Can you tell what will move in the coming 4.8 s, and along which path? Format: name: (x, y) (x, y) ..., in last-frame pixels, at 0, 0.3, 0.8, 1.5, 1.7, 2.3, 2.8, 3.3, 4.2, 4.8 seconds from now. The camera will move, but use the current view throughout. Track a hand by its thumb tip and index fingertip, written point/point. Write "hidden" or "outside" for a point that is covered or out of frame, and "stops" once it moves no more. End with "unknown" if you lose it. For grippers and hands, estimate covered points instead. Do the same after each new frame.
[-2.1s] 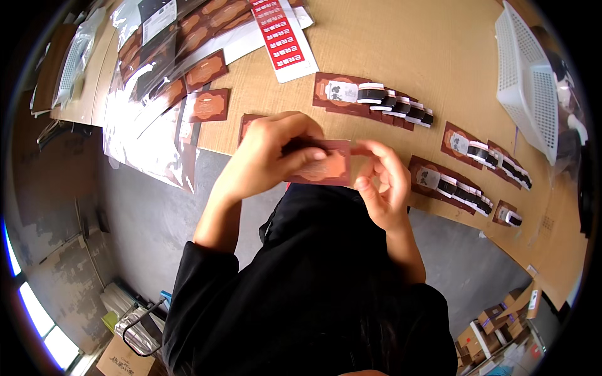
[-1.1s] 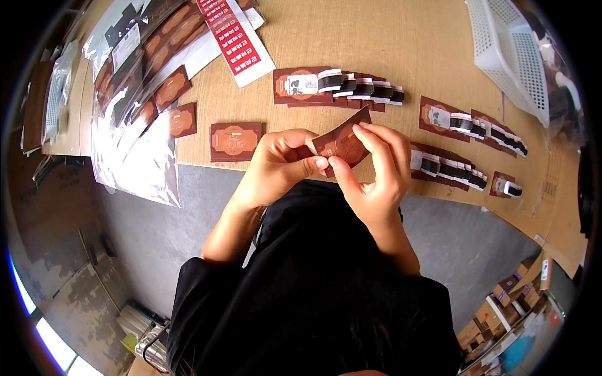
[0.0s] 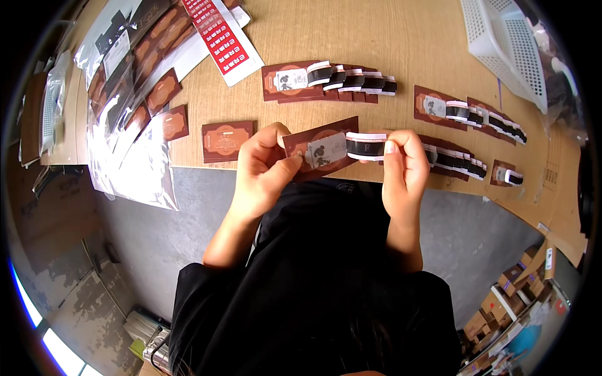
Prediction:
brown card with black-and-white label strip: (321, 149) (320, 150) (259, 90) (275, 83) stops
brown card with black-and-white label strip: (229, 140) (229, 140) (229, 140) (229, 140) (229, 140) (229, 141) (228, 138) (218, 133) (337, 144) (338, 124)
left hand: (302, 155)/(293, 155) (294, 153)/(292, 149) (238, 96)/(243, 98) (259, 88)/(244, 63) (247, 101)/(230, 71) (225, 160)/(221, 119) (227, 149)/(218, 123) (216, 134)/(208, 122) (311, 168)/(317, 152) (312, 165)/(315, 152)
right hand: (387, 143)/(379, 147) (384, 138)/(381, 145) (370, 141)/(371, 135) (355, 141)/(358, 136) (347, 143)/(348, 136) (348, 146)/(347, 141) (347, 148)/(345, 143) (344, 149)/(344, 145) (357, 141)/(370, 127) (331, 155)/(342, 148)

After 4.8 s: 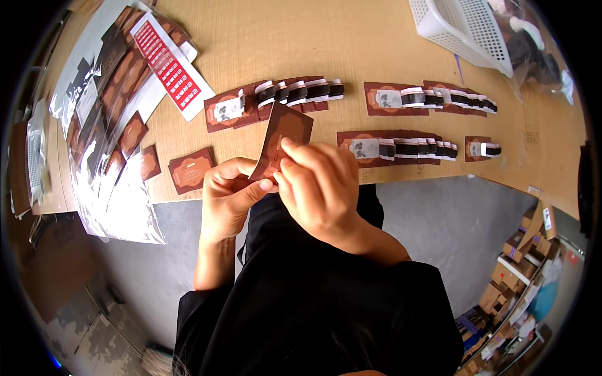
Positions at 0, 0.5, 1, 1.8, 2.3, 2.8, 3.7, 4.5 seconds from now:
brown card with black-and-white label strip: (282, 141) (282, 157) (275, 169) (281, 174) (289, 192) (328, 195) (372, 137) (413, 49)
row of overlapping brown labeled cards: (461, 99) (461, 99) (461, 99) (461, 99) (461, 99) (461, 99) (459, 98) (455, 79)
left hand: (268, 183)/(268, 171) (269, 176)/(269, 176) (262, 180)/(266, 181) (243, 189)/(242, 186) (246, 196)/(241, 193) (279, 191)/(272, 184) (309, 137)/(299, 130) (354, 36)/(352, 44)
right hand: (284, 171)/(292, 163) (305, 156)/(310, 154) (323, 147)/(326, 153) (317, 168)/(331, 148) (322, 191)/(334, 170) (349, 202)/(363, 180) (451, 116)/(444, 92) (444, 87)/(439, 67)

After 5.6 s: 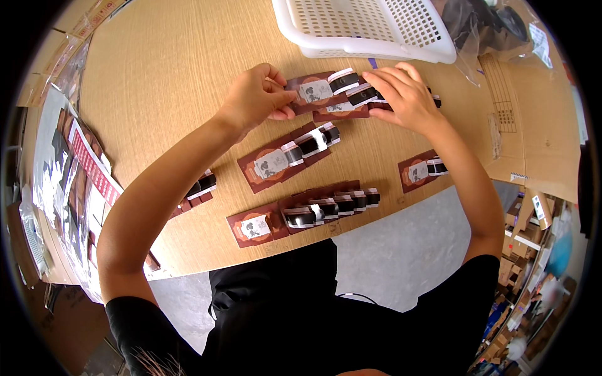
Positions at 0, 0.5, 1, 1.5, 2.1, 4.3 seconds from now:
left hand: (293, 92)/(285, 88) (284, 97)/(276, 91) (290, 103)/(280, 92) (317, 116)/(333, 85) (319, 111)/(338, 82) (152, 268)/(127, 248)
right hand: (374, 109)/(368, 74) (367, 115)/(363, 96) (365, 107)/(368, 90) (368, 108)/(371, 89) (407, 99)/(413, 78) unknown

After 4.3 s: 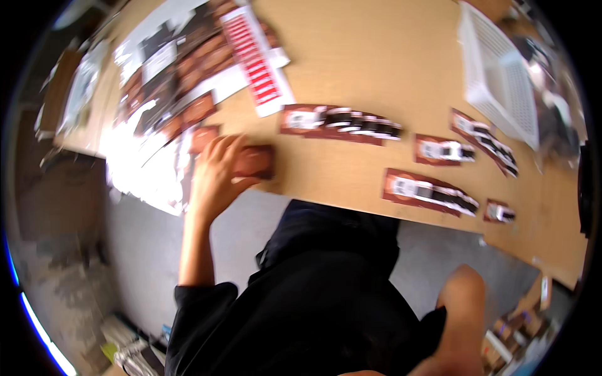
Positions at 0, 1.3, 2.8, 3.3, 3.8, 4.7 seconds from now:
brown card with black-and-white label strip: (246, 162) (383, 213) (395, 199) (383, 199) (377, 198) (371, 198)
left hand: (252, 178)/(246, 139) (368, 223)/(366, 212) (363, 226)/(371, 216) (358, 212)/(365, 205) (349, 207)/(359, 199) (340, 199)/(347, 193)

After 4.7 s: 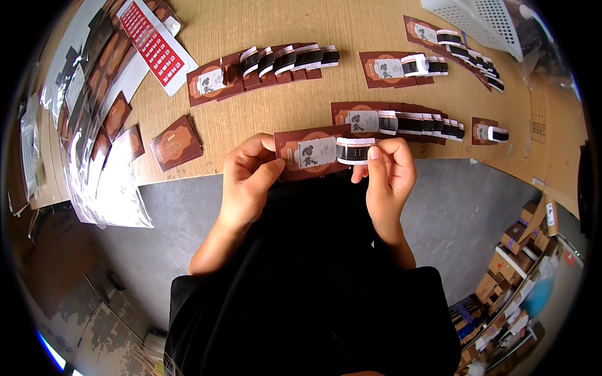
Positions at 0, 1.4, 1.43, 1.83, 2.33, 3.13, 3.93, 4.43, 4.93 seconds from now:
brown card with black-and-white label strip: (313, 152) (341, 121) stops
brown card with black-and-white label strip: (176, 143) (176, 143) (176, 143) (176, 144) (177, 152) (315, 151) (310, 139) (312, 134) (316, 141)
left hand: (279, 160)/(285, 150) (225, 120)/(220, 98) (199, 124)/(196, 107) (181, 167)/(161, 129) (179, 161)/(164, 145) (279, 184)/(289, 162) (300, 182)/(304, 170) (300, 177)/(305, 167) (304, 174)/(309, 162)
right hand: (370, 148)/(374, 154) (365, 165)/(374, 165) (362, 168)/(371, 168) (337, 170)/(344, 168) (313, 179)/(313, 174) (354, 138)/(363, 116) (306, 162)/(327, 125) (312, 155)/(322, 133) (330, 142)/(334, 137)

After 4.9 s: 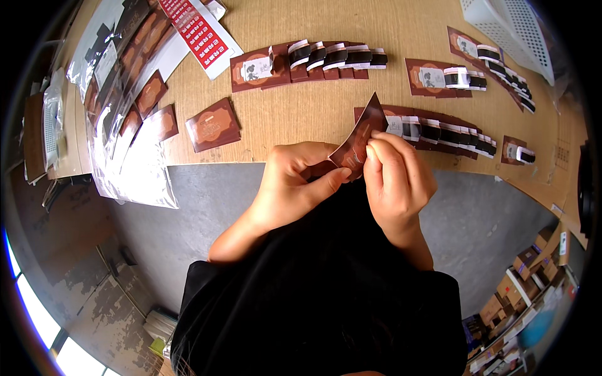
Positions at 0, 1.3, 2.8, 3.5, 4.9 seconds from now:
brown card with black-and-white label strip: (360, 141) (347, 146) (339, 163) (340, 161) (366, 162)
left hand: (345, 172)/(351, 161) (327, 158)/(329, 158) (308, 170)/(304, 176) (302, 165)/(303, 169) (328, 167)/(315, 174)
right hand: (374, 144)/(378, 140) (384, 148)/(383, 151) (377, 172)/(378, 176) (386, 168)/(388, 169) (393, 160)/(400, 153)

